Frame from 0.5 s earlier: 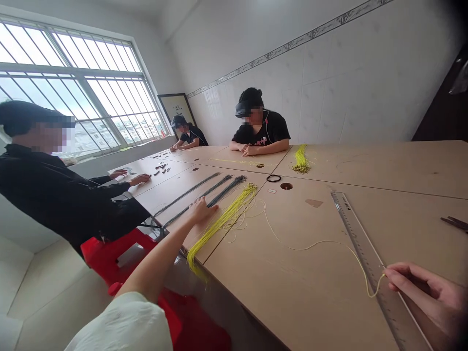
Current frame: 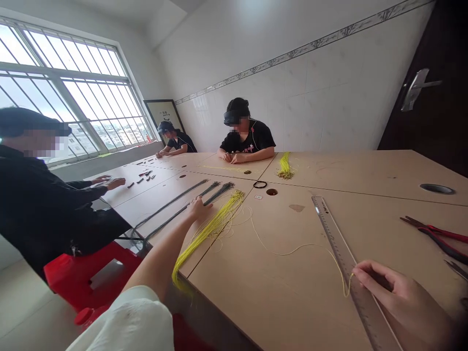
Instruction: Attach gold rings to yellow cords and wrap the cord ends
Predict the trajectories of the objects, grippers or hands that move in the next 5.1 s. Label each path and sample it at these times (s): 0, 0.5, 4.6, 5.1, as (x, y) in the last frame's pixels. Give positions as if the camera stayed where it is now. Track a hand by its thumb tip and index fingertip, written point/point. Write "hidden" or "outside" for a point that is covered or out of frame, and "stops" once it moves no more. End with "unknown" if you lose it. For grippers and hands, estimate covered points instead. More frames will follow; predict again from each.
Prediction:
left hand: (207, 203)/(203, 199) (223, 195)/(222, 191) unknown

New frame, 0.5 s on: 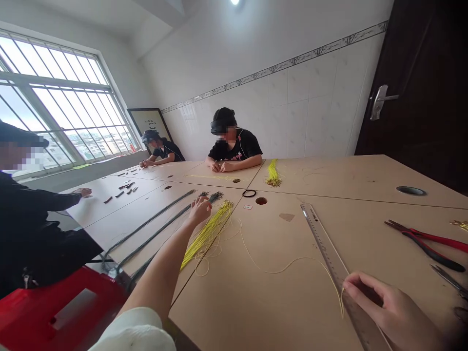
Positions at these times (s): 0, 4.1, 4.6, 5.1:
yellow cord with gold hook: (296, 259) hidden hidden (358, 324)

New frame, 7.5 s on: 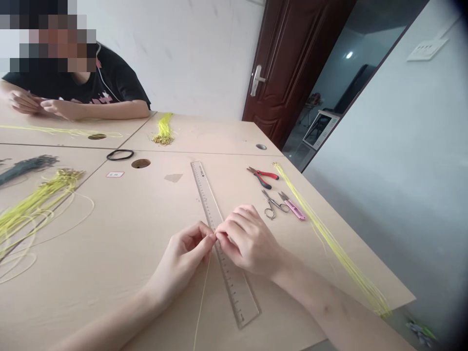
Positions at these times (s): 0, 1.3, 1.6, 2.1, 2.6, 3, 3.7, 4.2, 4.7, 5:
yellow cord with gold hook: (204, 287) (199, 307) (208, 304) (206, 307) (200, 315) (198, 312) (197, 319) (194, 323) outside (179, 326)
red and black pliers: (261, 176) (214, 207) (213, 224) (223, 217) (253, 208) (237, 230) (237, 233) (236, 235) (231, 237) (234, 220)
left hand: (216, 233)/(209, 250) (198, 220)/(200, 232) (214, 230)/(214, 243) (217, 237)/(218, 250) (211, 231)/(214, 242) (207, 233)/(210, 246) (210, 241)/(212, 255) (208, 246)/(210, 258) (207, 268)/(207, 283) (188, 222)/(199, 225)
right hand: (222, 232)/(223, 237) (225, 225)/(218, 229) (217, 234)/(209, 221) (234, 222)/(207, 217) (246, 215)/(238, 216) (242, 233)/(235, 227) (243, 229)/(237, 229) (241, 236)/(239, 239) (234, 249)/(240, 251) (234, 230)/(239, 231)

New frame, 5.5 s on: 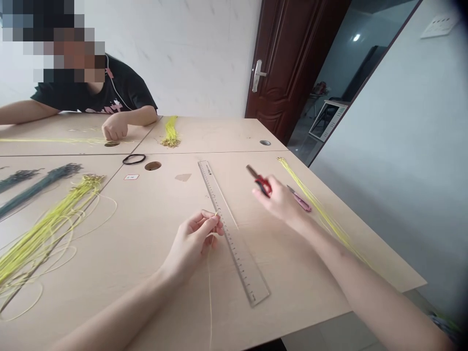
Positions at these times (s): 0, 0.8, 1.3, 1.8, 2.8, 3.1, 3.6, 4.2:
yellow cord with gold hook: (210, 283) (201, 281) (201, 288) (202, 287) (191, 273) (192, 275) (194, 292) (195, 276)
red and black pliers: (260, 181) (257, 171) (263, 174) stops
clear plastic ruler: (228, 224) (228, 224) (228, 224) (228, 224) (243, 271) (258, 242) (306, 152) (262, 208)
left hand: (219, 216)/(219, 229) (217, 212)/(215, 223) (222, 219)/(221, 230) (224, 221)/(224, 229) (195, 195)/(196, 206) (202, 200)/(202, 211) (213, 217)/(211, 231) (217, 229)/(211, 245)
right hand: (255, 191)/(262, 192) (246, 176)/(250, 170) (223, 213)/(221, 218) (227, 215)/(226, 224) (283, 337)/outside unknown

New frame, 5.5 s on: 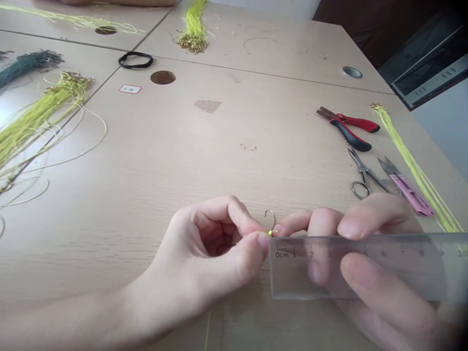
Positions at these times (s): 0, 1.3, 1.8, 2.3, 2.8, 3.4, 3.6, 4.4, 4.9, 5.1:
yellow cord with gold hook: (209, 317) (206, 328) (208, 329) (210, 325) (211, 324) (212, 321) stops
clear plastic ruler: (380, 266) (390, 252) (394, 256) (399, 257) (399, 257) (399, 258) hidden (398, 259) (397, 259) hidden
left hand: (275, 236)/(253, 254) (274, 246)/(265, 262) (273, 256)/(260, 269) (274, 254)/(259, 269) (277, 262)/(259, 266) (281, 258)/(262, 263) (281, 264)/(262, 265) (282, 266)/(265, 265) (283, 270)/(264, 264) (284, 263)/(264, 260)
right hand: (344, 259)/(359, 245) (342, 238)/(359, 236) (349, 241)/(368, 238) (354, 243)/(373, 241) (354, 246)/(378, 239) (351, 247)/(386, 242) (349, 250)/(384, 240) (346, 243)/(372, 236) (351, 251)/(376, 239) (360, 261)/(373, 241)

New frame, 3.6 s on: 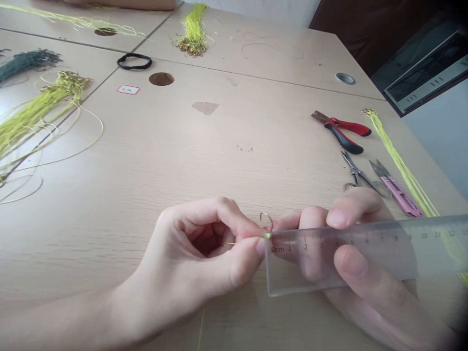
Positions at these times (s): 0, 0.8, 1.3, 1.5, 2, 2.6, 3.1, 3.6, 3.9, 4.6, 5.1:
yellow cord with gold hook: (203, 316) (204, 317) (204, 315) (204, 315) (204, 315) (203, 316) (202, 317) (200, 292) (198, 304) outside outside
clear plastic ruler: (380, 253) (381, 253) (380, 253) (380, 253) (380, 253) (381, 252) (386, 253) (289, 177) (268, 193) (266, 188) (266, 188)
left hand: (272, 261)/(253, 262) (273, 263)/(256, 261) (274, 267)/(256, 261) (275, 260)/(256, 257) (276, 266)/(258, 259) (275, 260)/(257, 261) (267, 241)/(250, 260) (251, 208)/(235, 228) (257, 206)/(239, 227) (277, 256)/(264, 269) (271, 249)/(256, 266)
right hand: (335, 246)/(367, 235) (334, 239)/(357, 232) (337, 246)/(360, 235) (345, 255)/(358, 237) (337, 247)/(355, 234) (329, 245)/(354, 234) (348, 240)/(359, 237) (276, 230)/(295, 260) (266, 227)/(291, 260) (285, 246)/(283, 255) (282, 254)/(282, 267)

